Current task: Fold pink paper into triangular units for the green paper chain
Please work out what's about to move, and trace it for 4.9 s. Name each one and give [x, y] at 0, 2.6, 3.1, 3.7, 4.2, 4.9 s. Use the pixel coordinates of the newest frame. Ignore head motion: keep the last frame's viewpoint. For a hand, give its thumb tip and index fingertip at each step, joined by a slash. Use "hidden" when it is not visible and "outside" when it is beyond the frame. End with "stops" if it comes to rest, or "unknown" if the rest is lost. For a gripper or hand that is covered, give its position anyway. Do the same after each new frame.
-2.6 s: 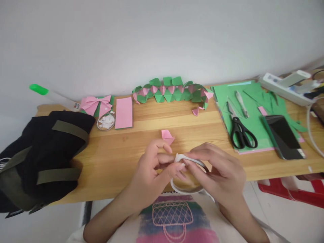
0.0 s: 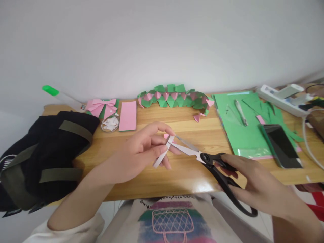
white tape roll: [164, 153] [92, 155] [96, 155] stops
black-handled scissors: [215, 165] hidden [239, 137] stops
small white tape piece: hidden hidden [144, 144] [165, 149] [169, 138] [174, 126]
left hand: [170, 146]/[173, 139] [109, 148]/[108, 139] [143, 146]/[143, 142] [161, 151]/[164, 135] [156, 149]/[159, 143] [163, 140]/[164, 131]

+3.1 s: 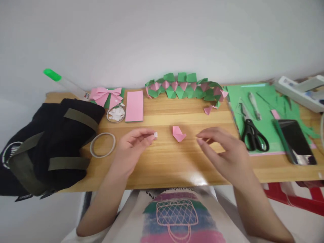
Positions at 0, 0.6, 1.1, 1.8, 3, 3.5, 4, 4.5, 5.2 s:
folded pink paper piece: [179, 134] [179, 134] [179, 134] [177, 131] [182, 133] [179, 135] [178, 128] [181, 124] [191, 100]
small white tape piece: [155, 135] [177, 141] [180, 130] [184, 118] [188, 109] [184, 116] [197, 106] [193, 103] [209, 40]
left hand: [154, 137]/[154, 133] [173, 143]/[176, 126] [166, 140]/[169, 135] [171, 132]/[173, 123] [176, 130]/[175, 126] [178, 137]/[175, 128] [168, 132]/[173, 118] [166, 123]/[176, 107] [178, 100]/[167, 86]
right hand: [201, 139]/[198, 139] [180, 143]/[178, 143] [187, 152]/[188, 155] [186, 134]/[182, 119] [186, 136]/[187, 114] [182, 137]/[181, 118] [193, 129]/[198, 107] [196, 129]/[196, 106] [193, 103]/[208, 44]

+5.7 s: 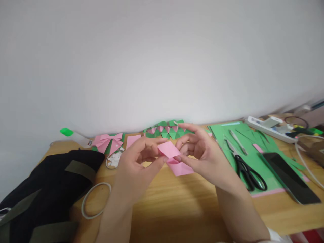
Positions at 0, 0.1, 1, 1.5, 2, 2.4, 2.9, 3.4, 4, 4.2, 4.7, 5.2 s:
folded pink paper piece: [175, 158] [175, 157] [177, 156] [175, 155] [172, 154] [173, 154] [172, 153] [170, 151] [169, 151] [169, 150] [171, 150] [172, 154]
small white tape piece: [176, 123] [179, 122] [186, 121] hidden hidden hidden [171, 155] [171, 153] [170, 152] [170, 152] [171, 152] hidden
left hand: [165, 155]/[157, 157] [164, 155]/[162, 161] [169, 156]/[178, 164] [171, 156]/[175, 160] [170, 156]/[173, 164] [170, 157]/[174, 159] [169, 157]/[173, 160] [168, 155]/[173, 155] [168, 156]/[172, 155] [168, 156]/[172, 160] [167, 158]/[171, 153] [158, 159]/[176, 167]
right hand: [176, 157]/[179, 127] [176, 155]/[180, 126] [180, 156]/[186, 124] [191, 156]/[187, 154] [190, 159]/[181, 158] [187, 158]/[177, 157] [187, 159]/[175, 157] [187, 162]/[175, 155] [189, 164]/[177, 154] [188, 164]/[176, 153] [188, 166]/[177, 152] [187, 170]/[174, 153]

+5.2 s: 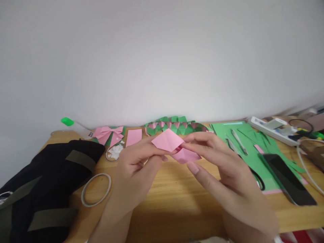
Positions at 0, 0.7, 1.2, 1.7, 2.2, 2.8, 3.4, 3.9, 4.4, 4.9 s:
folded pink paper piece: [175, 147] [173, 148] [173, 145] [180, 154] [184, 151] [185, 152] [180, 163] [177, 159] [179, 159] [180, 155]
left hand: [161, 152]/[179, 160] [158, 152]/[175, 161] [156, 154]/[176, 159] [165, 156]/[180, 172] [165, 155]/[184, 166] [174, 153]/[165, 145] [178, 168]/[180, 155] [173, 164]/[180, 152] [171, 159]/[176, 142] [172, 156]/[173, 136]
right hand: [189, 164]/[178, 147] [189, 164]/[177, 151] [188, 159]/[178, 155] [184, 157]/[187, 151] [183, 153]/[189, 155] [182, 153]/[185, 160] [184, 165]/[184, 171] [184, 161]/[180, 169] [183, 160]/[188, 166] [189, 147]/[183, 147]

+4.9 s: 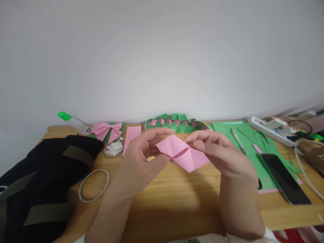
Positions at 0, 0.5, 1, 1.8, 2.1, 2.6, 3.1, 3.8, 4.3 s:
folded pink paper piece: [181, 153] [179, 144] [178, 146] [174, 146] [178, 147] [177, 145] [177, 145] [176, 143] [179, 142]
left hand: [172, 154]/[174, 133] [165, 149]/[175, 138] [165, 149]/[173, 135] [174, 149]/[177, 132] [175, 149]/[179, 132] [173, 150]/[181, 131] stops
right hand: [191, 145]/[184, 145] [186, 149]/[182, 138] [188, 151]/[182, 147] [178, 151]/[185, 163] [184, 146]/[187, 161] [181, 150]/[187, 164] [183, 150]/[187, 163] [182, 149]/[185, 161] [185, 149]/[186, 155]

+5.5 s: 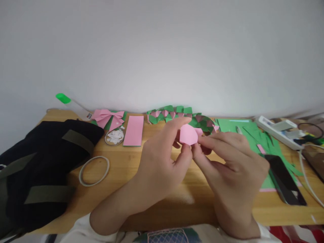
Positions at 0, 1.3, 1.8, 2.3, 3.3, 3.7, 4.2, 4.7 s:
folded pink paper piece: [189, 135] [190, 137] [70, 110] [43, 151] [193, 149] [197, 144] [185, 157] [184, 157]
small white tape piece: hidden [203, 139] [148, 136] hidden hidden hidden hidden hidden
left hand: [184, 141]/[198, 124] [180, 144]/[192, 121] [67, 124]/[19, 83] [41, 155]/[16, 141] unknown
right hand: [196, 143]/[192, 144] [203, 141]/[204, 146] [149, 134]/[149, 137] unknown

